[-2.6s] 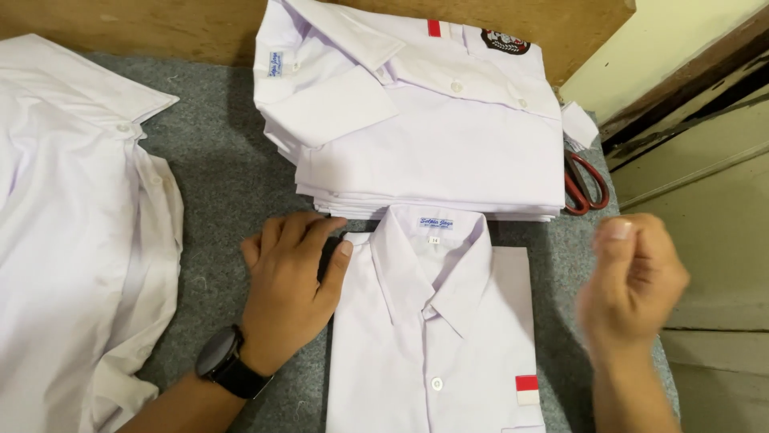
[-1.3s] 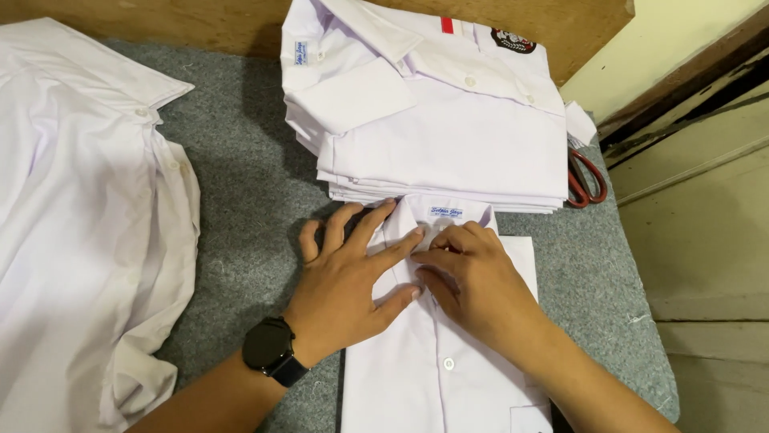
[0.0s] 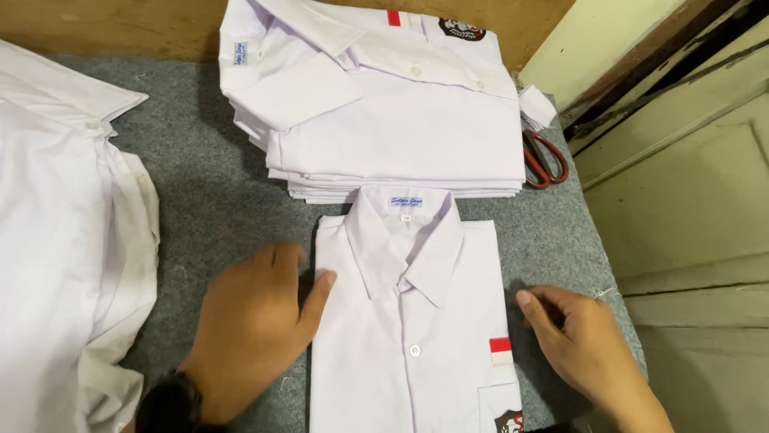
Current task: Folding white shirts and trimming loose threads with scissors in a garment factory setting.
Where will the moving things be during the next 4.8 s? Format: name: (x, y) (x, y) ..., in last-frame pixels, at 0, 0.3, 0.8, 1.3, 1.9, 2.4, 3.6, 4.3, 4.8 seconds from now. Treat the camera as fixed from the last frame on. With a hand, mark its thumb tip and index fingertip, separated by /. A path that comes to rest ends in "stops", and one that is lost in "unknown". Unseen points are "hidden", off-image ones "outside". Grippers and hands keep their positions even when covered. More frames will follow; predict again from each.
folded white shirt with badge: (413, 331) (414, 338) (417, 359) stops
left hand: (330, 276)/(294, 274) (341, 346)/(303, 364) (343, 372)/(308, 333) (416, 334)/(403, 265) (424, 320)/(412, 240) (363, 222)/(350, 233) (374, 240)/(365, 220) (373, 237)/(363, 226) (364, 247)/(355, 239)
right hand: (524, 297)/(517, 313) (484, 356)/(480, 365) (497, 376)/(516, 299) (440, 318)/(444, 260) (423, 301)/(423, 243) (422, 300)/(424, 241) (361, 231)/(375, 221) (361, 223)/(364, 221) (363, 230)/(367, 218)

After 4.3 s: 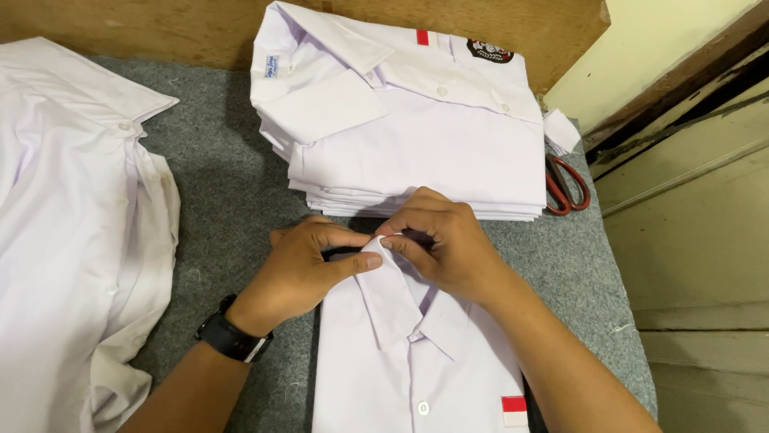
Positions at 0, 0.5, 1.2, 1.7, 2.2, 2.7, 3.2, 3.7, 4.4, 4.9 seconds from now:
left hand: (389, 254)/(380, 241) (379, 262)/(371, 254) (382, 270)/(377, 252) (380, 273)/(376, 267) (393, 266)/(359, 257) (373, 257)/(353, 280) (376, 261)/(381, 262) (373, 255)/(375, 260) (390, 232)/(379, 260) (398, 244)/(365, 235)
right hand: (378, 239)/(382, 238) (380, 246)/(384, 234) (386, 244)/(384, 243) (380, 255)/(377, 260) (383, 255)/(382, 248) (404, 252)/(405, 248) (393, 287)/(394, 288) (393, 288)/(398, 299) (464, 241)/(464, 254) (449, 238)/(469, 246)

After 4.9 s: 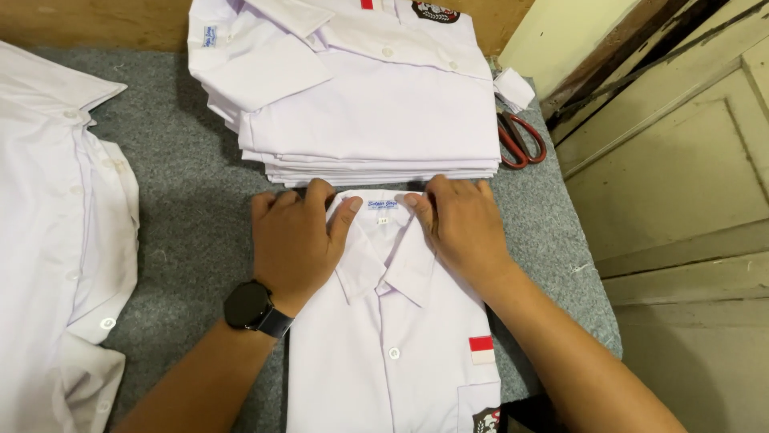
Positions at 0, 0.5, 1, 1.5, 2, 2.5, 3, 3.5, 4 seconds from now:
folded white shirt with badge: (392, 334) (389, 338) (389, 338) (384, 343) (380, 340) (370, 320) (367, 323) (379, 336) (382, 338)
left hand: (359, 205)/(328, 200) (398, 371)/(338, 284) outside outside outside (491, 415)/(480, 415) (493, 428)/(488, 432) outside outside
right hand: (408, 195)/(431, 204) (412, 334)/(445, 262) outside/(511, 411) outside outside/(452, 427) (459, 423)/(455, 418) (458, 427)/(451, 420) outside outside

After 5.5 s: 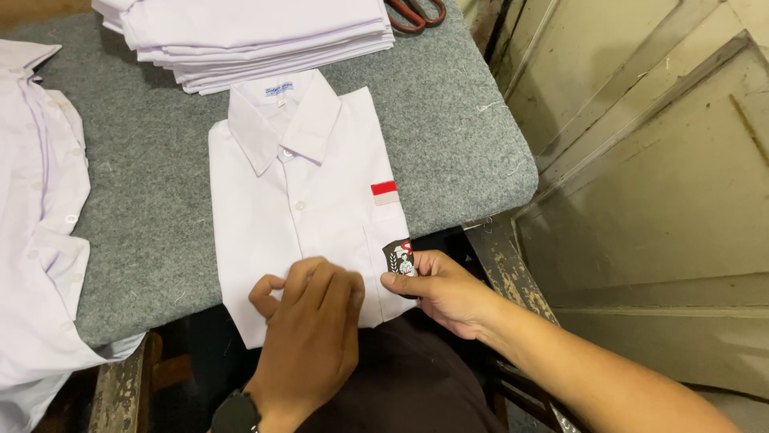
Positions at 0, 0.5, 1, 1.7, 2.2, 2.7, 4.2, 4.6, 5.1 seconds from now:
folded white shirt with badge: (305, 209) (307, 224) (312, 234) (326, 239) (327, 231) (318, 179) outside outside outside
left hand: (342, 293)/(354, 300) (261, 323)/(272, 309) (321, 347)/(326, 333) (179, 293)/(298, 250) (169, 238)/(276, 175) (76, 143)/(193, 98) outside outside outside
right hand: (383, 280)/(372, 277) (387, 293)/(384, 291) (419, 303)/(372, 262) (427, 261)/(375, 239) (432, 262)/(379, 239) (468, 116)/(433, 131) outside outside outside

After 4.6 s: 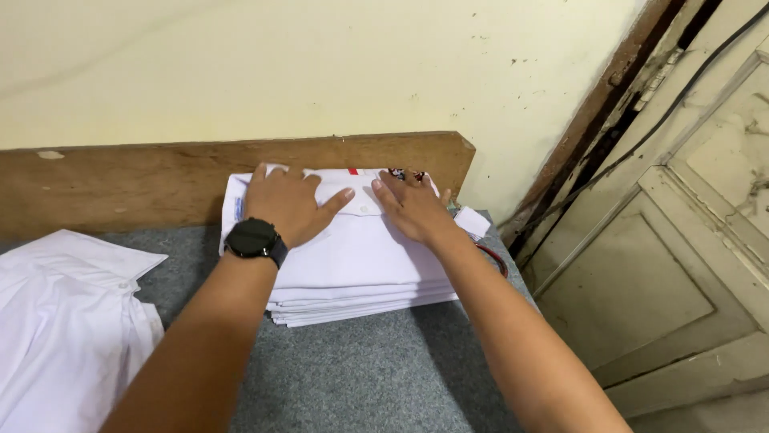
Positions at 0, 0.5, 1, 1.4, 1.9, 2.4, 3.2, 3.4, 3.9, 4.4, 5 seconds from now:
unfolded white shirt: (63, 325) (63, 325) (63, 325) (63, 325) (63, 325) (84, 418) (90, 394) (87, 396) outside outside outside
left hand: (349, 190)/(317, 182) (342, 206)/(303, 195) (329, 212)/(297, 190) (287, 266)/(253, 223) (168, 409)/(154, 371) (41, 269)/(21, 256) (39, 269)/outside (37, 263)/outside outside outside outside
right hand: (374, 183)/(382, 174) (368, 196)/(388, 184) (385, 218)/(399, 197) (357, 274)/(369, 229) (187, 396)/(184, 374) (112, 287)/(151, 267) (131, 282)/(138, 278) (125, 288)/(133, 284) (73, 349)/(104, 318) outside outside

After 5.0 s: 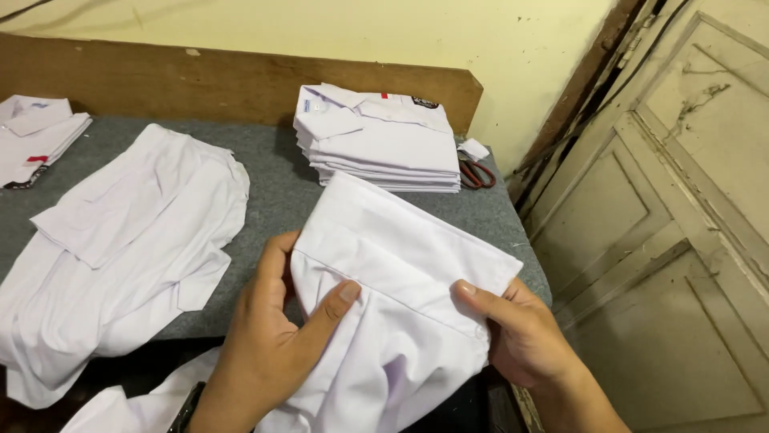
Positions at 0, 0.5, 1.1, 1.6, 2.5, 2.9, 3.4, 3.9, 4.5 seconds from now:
unfolded white shirt: (384, 331) (372, 305) (435, 300) (454, 332) (402, 315) (373, 290) (385, 286) (381, 292) (370, 289)
left hand: (350, 290)/(321, 253) (437, 357)/(405, 325) (393, 364)/(377, 313) (402, 322)/(355, 296) (342, 277)/(346, 255) (288, 217)/(265, 192) (401, 304)/(398, 308) (330, 294)/(306, 297) (375, 394)/(389, 323)
right hand: (461, 293)/(436, 269) (436, 320)/(427, 314) (539, 245)/(517, 234) (474, 254)/(471, 241) (469, 253)/(453, 260) (482, 206)/(485, 197) (410, 287)/(413, 299) (458, 290)/(457, 287) (407, 358)/(392, 311)

